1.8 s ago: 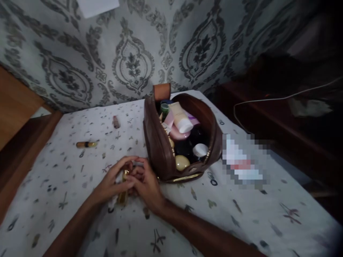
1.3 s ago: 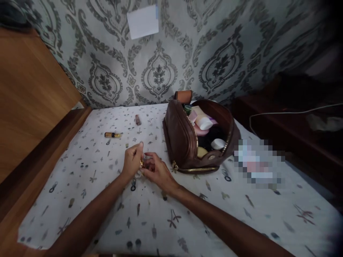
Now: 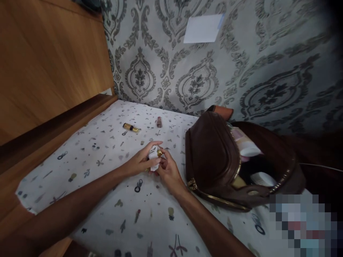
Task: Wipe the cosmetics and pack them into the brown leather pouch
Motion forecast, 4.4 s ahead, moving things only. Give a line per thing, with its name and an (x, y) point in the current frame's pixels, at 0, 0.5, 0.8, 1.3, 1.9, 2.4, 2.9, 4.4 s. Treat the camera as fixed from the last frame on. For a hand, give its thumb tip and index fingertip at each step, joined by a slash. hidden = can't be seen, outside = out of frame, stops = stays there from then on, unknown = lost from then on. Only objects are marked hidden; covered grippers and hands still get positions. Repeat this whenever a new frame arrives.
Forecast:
slim gold cosmetic tube: (159, 153) (152, 160) (160, 154) (152, 155) (156, 157) (150, 161) (153, 157) (261, 149)
crumpled white wipe: (154, 156) (147, 147) (150, 150) (142, 144) (147, 144) (144, 143) hidden (147, 165)
left hand: (161, 156)/(162, 144) (153, 145)/(155, 146) (156, 149)/(156, 148) (147, 139)/(148, 142) (155, 148)/(150, 135) (150, 144)/(147, 146) (149, 142)/(151, 137) (155, 152)/(146, 160)
right hand: (150, 161)/(153, 148) (150, 159)/(155, 148) (159, 153)/(164, 148) (155, 155)/(156, 154) (159, 153)/(159, 163) (153, 157)/(154, 165) (149, 160)/(155, 164) (285, 180)/(262, 165)

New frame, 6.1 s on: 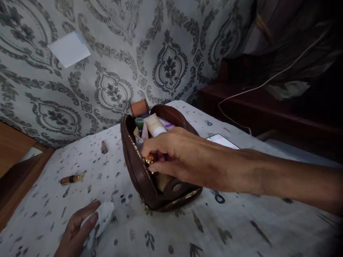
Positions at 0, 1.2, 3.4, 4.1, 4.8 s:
amber bottle with black collar and gold cap: (71, 179) (71, 179) (118, 215) (127, 197) (120, 188)
crumpled white wipe: (100, 221) (103, 217) hidden (89, 246) (84, 238)
right hand: (154, 162)/(156, 170) (162, 159)/(166, 176) outside outside (95, 245)/(105, 216)

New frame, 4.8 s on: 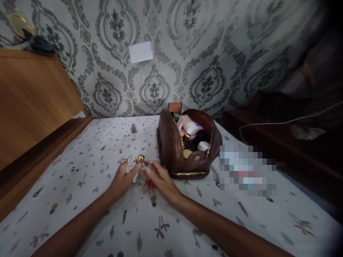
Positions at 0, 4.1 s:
amber bottle with black collar and gold cap: (138, 161) (176, 174)
crumpled white wipe: (132, 167) (144, 163)
left hand: (141, 163)/(138, 169) (148, 162)/(152, 160)
right hand: (144, 168)/(142, 164) (204, 158)/(198, 150)

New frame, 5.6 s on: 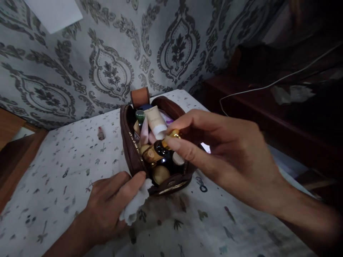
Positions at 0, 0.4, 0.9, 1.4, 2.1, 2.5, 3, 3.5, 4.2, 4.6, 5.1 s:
amber bottle with black collar and gold cap: (160, 148) (155, 149) (154, 145) (154, 156) (158, 158) (159, 164) (159, 159) (157, 169) (158, 161) (157, 161) (155, 160)
small pink lipstick: (101, 133) (101, 133) (101, 133) (101, 133) (101, 133) (101, 133) (101, 133) (101, 133) (101, 133) (101, 133) (92, 142)
crumpled white wipe: (136, 202) (116, 192) (100, 164) (118, 148) (116, 182) (119, 184) (123, 185) (117, 168) (122, 171) (117, 170) (94, 134)
left hand: (136, 206)/(144, 174) (131, 174)/(130, 152) (123, 151)/(130, 140) (133, 139)/(135, 129) (122, 173)/(127, 164) (126, 176)/(129, 162) (128, 179)/(131, 163) (125, 162)/(127, 145) (127, 169)/(130, 147) (122, 168)/(125, 150) (100, 135)/(96, 135)
right hand: (163, 138)/(167, 143) (166, 132)/(167, 143) (164, 147)/(161, 141) (148, 156)/(137, 107) (151, 168)/(140, 152) (158, 165)/(147, 162) (147, 168)/(137, 147) (161, 173)/(128, 141) (159, 166)/(154, 164) (164, 168)/(150, 164) outside

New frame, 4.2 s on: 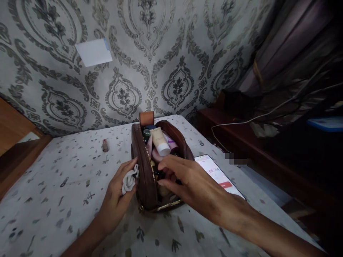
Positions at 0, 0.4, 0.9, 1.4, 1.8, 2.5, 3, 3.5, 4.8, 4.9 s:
small pink lipstick: (105, 146) (105, 146) (103, 148) (102, 152) (126, 217) (88, 241) (113, 231) hidden outside outside
crumpled white wipe: (130, 180) (124, 180) (101, 145) (96, 166) outside (88, 211) (98, 214) (105, 225) (105, 219) (104, 218)
left hand: (135, 179)/(138, 159) (129, 178)/(132, 162) (106, 146)/(102, 146) (100, 154)/(97, 156) (115, 246)/(117, 225) (96, 203)/(100, 203) (107, 213)/(109, 210) (111, 226)/(124, 204) (110, 219)/(114, 204) (111, 218)/(114, 205)
right hand: (163, 178)/(160, 175) (168, 179)/(158, 174) outside outside/(142, 256) (121, 236)/(115, 227) outside (95, 241)/(109, 227) (105, 230)/(120, 220) (103, 249)/(112, 221) (102, 253)/(110, 225)

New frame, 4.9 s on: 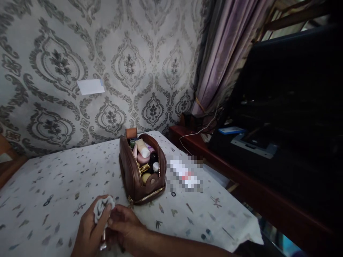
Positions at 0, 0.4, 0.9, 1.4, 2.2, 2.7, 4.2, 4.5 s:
small pink lipstick: (103, 241) (105, 235) (111, 219) (107, 212) (105, 216) (104, 224) (105, 212) (111, 228)
crumpled white wipe: (103, 208) (94, 207) (108, 204) (98, 204) (98, 205) (101, 208) (97, 203) (107, 211)
left hand: (110, 205)/(110, 199) (97, 194)/(100, 199) (110, 203)/(114, 190) (100, 194)/(108, 191) (98, 192)/(107, 193) (105, 197)/(107, 204) (96, 193)/(104, 194) (109, 203)/(114, 193)
right hand: (107, 223)/(107, 215) (100, 237)/(102, 219) (109, 211)/(106, 209) (107, 212)/(109, 201) (104, 217)/(105, 209) (102, 221)/(101, 211) (106, 214)/(106, 213) (107, 214)/(106, 212)

